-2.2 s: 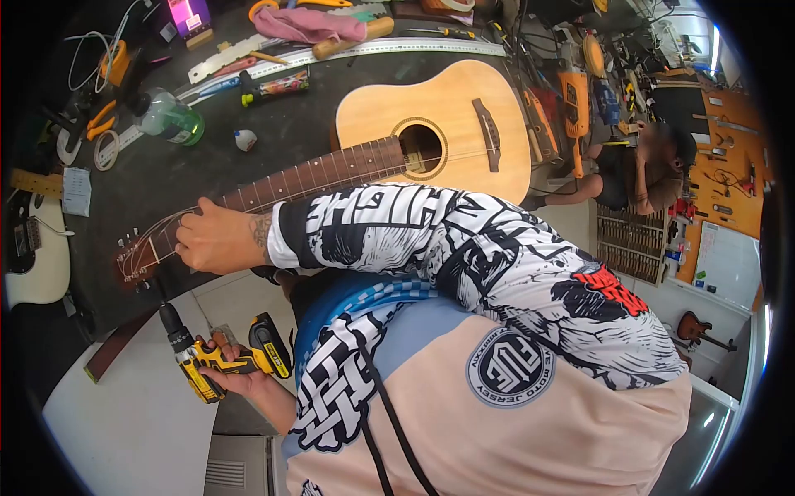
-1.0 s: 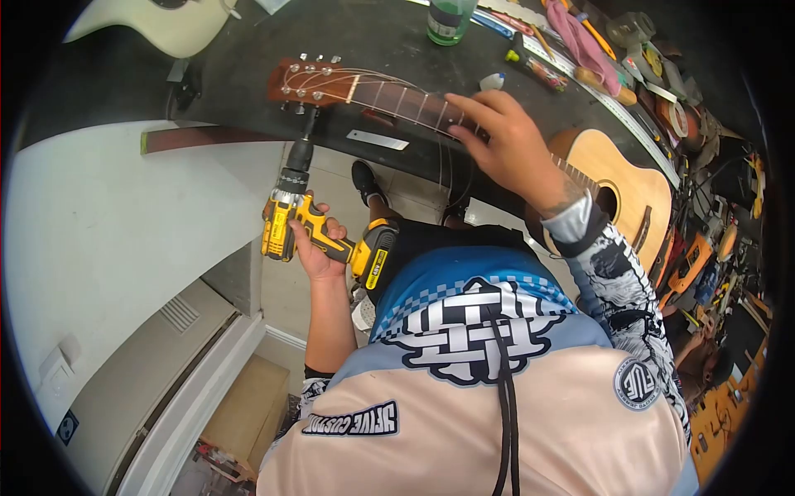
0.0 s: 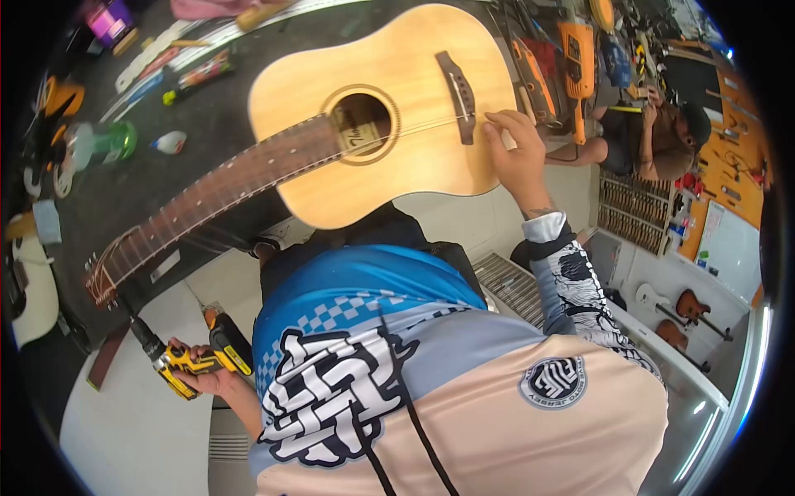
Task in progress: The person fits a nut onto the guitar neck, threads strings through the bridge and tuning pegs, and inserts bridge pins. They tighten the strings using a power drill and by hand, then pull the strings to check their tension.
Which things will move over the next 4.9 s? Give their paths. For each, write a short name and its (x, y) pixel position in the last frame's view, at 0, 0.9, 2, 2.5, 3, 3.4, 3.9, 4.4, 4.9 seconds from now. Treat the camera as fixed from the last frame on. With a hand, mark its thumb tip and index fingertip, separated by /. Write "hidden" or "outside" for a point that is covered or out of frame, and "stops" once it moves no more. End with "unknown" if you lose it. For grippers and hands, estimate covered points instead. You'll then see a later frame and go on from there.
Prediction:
yellow and black cordless drill: (189, 360) (190, 369) (60, 375) (57, 346) stops
bronze guitar string: hidden hidden hidden hidden hidden (106, 263) (102, 266) (98, 248) (96, 236)
left hand: (174, 373)/(170, 342) (175, 387)/(169, 357) (65, 339)/(60, 336) (77, 309)/(71, 313) (100, 328)/(96, 332) (110, 302)/(104, 297) (101, 292)/(98, 293) (107, 289)/(109, 291) (105, 285)/(104, 285)
right hand: (488, 126)/(491, 114) (488, 131)/(469, 113) (418, 218)/(410, 197) (204, 285)/(189, 275) (125, 274)/(112, 267) (110, 274)/(104, 262) (106, 267)/(103, 258) (99, 248)/(102, 236) (99, 233)/(100, 222)

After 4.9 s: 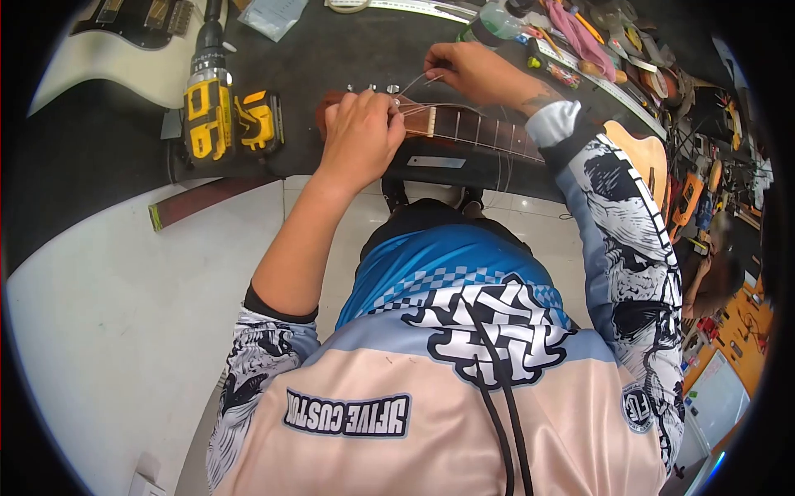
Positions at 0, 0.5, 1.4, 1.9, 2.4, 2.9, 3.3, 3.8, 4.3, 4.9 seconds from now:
bronze guitar string: (437, 76) (499, 107) (565, 64) (557, 52) (538, 50) (550, 75) (549, 78) (554, 70) (556, 75) (544, 60)
left hand: (399, 117)/(390, 115) (501, 109)/(473, 106) (550, 63)/(532, 55) (463, 50)/(464, 34) (489, 181)/(481, 160) (499, 175)/(494, 171) (501, 173)/(496, 170) (499, 168)/(497, 168) (507, 173)/(496, 170) (505, 171)/(495, 173)
right hand: (432, 76)/(432, 69) (469, 86)/(463, 75) (561, 90)/(553, 84) (573, 73)/(567, 65) (558, 70)/(552, 69) (556, 68)/(549, 67) (554, 69)/(548, 68) (567, 73)/(563, 71) (570, 75)/(563, 72) (574, 76)/(569, 72)

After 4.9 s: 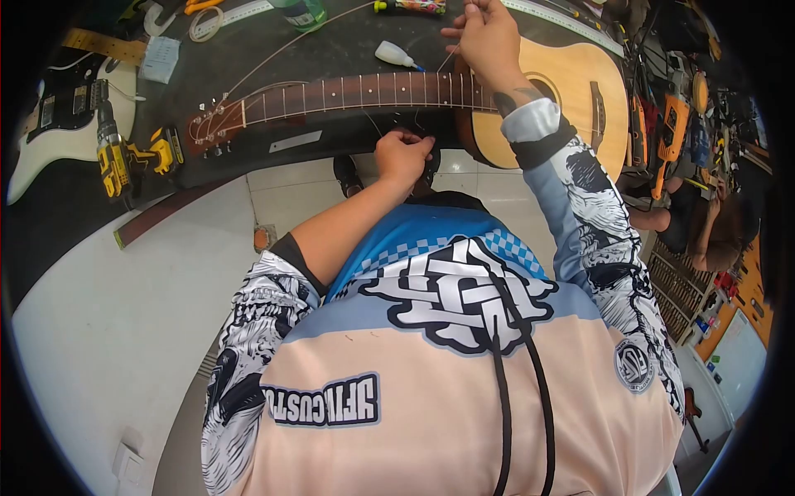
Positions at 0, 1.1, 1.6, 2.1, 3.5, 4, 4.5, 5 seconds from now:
bronze guitar string: (429, 4) (390, 20) (385, 20) outside outside outside (344, 20) (313, 87)
left hand: (431, 139)/(420, 144) (418, 130)/(413, 138) (423, 135)/(420, 134) (414, 141)/(415, 133) (425, 145)/(424, 145) (429, 150)/(429, 150) (342, 167)/(339, 151) (224, 141)/(219, 132)
right hand: (466, 7)/(460, 6) (461, 40)/(456, 33) (455, 40)/(453, 32) (459, 20)/(457, 14) (439, 18)/(447, 17) (466, 8)/outside outside (658, 55)/(664, 26)

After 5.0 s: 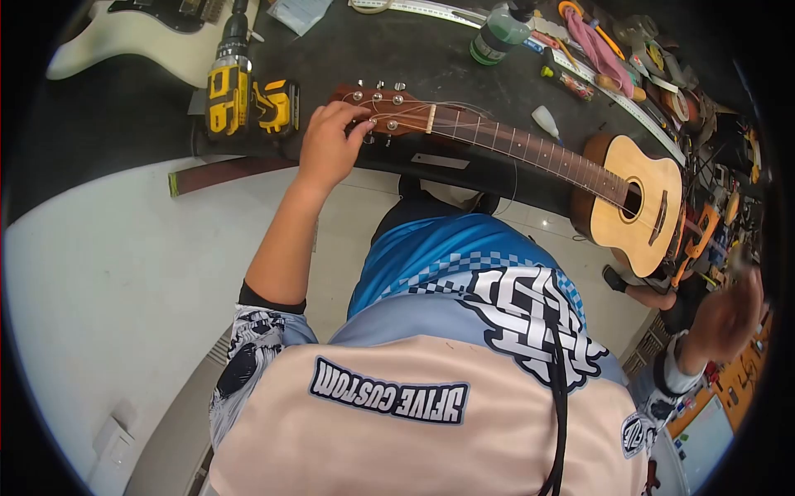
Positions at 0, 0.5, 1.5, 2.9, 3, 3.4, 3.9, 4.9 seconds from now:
bronze guitar string: (559, 171) (534, 202) (534, 165) (526, 159) (524, 157) (509, 162) (510, 165) (502, 163)
left hand: (369, 126)/(366, 112) (364, 126)/(367, 118) (359, 118)/(366, 108) (358, 117)/(366, 115) (358, 116)/(366, 115) (356, 116)/(363, 114) (356, 116)/(367, 116) (361, 129)/(364, 115)
right hand: (742, 280)/(755, 277) (678, 335)/(684, 324) (704, 270)/(706, 258) (659, 212)/(659, 207) (655, 213)/(656, 208) (650, 228)/(650, 222) (653, 227)/(653, 220) (643, 228)/(642, 223)

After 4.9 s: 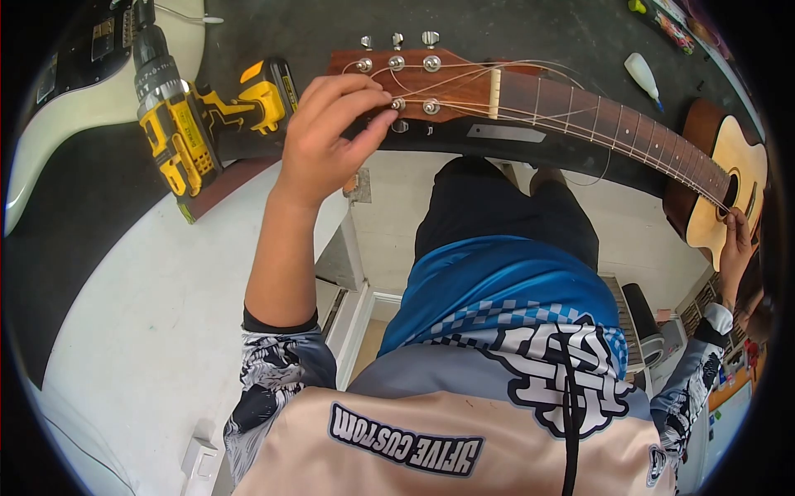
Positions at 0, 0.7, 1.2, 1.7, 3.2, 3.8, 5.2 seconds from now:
bronze guitar string: (590, 134) (608, 136) (692, 200) (709, 205) (747, 250) (737, 237) (743, 241)
left hand: (383, 114)/(381, 95) (389, 110)/(391, 100) (418, 123)/(425, 110) (399, 127)/(390, 109) (754, 258)/(758, 260) stops
right hand: (731, 217)/(730, 208) (734, 223)/(732, 216) (757, 272)/(756, 265) (760, 267)/(762, 260) unknown

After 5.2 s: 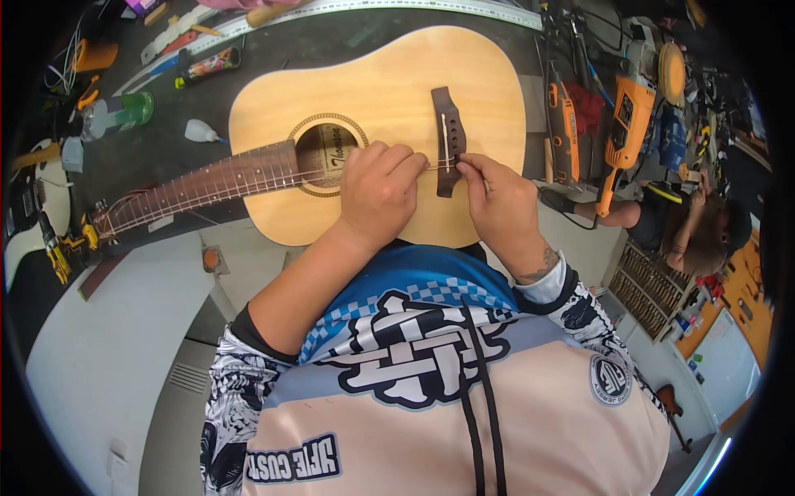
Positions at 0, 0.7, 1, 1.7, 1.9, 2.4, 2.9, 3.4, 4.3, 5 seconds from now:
bronze guitar string: (261, 181) (255, 184) (255, 182) (248, 186) (241, 188) (164, 208) (167, 204) (181, 192) stops
left hand: (418, 167)/(422, 164) (415, 166)/(424, 165) (412, 168)/(421, 165) (418, 166)/(417, 162) (401, 171)/(401, 156) (148, 266)/(139, 261) (118, 245)/(109, 246) (117, 240)/(122, 242) stops
right hand: (466, 170)/(467, 160) (464, 157)/(462, 153) (464, 157)/(470, 153) (489, 132)/(498, 129) (512, 112)/(519, 110) (284, 168)/(291, 157) (245, 208)/(249, 201) (267, 189)/(267, 174) (284, 178)/(290, 160) (273, 181)/(278, 163)

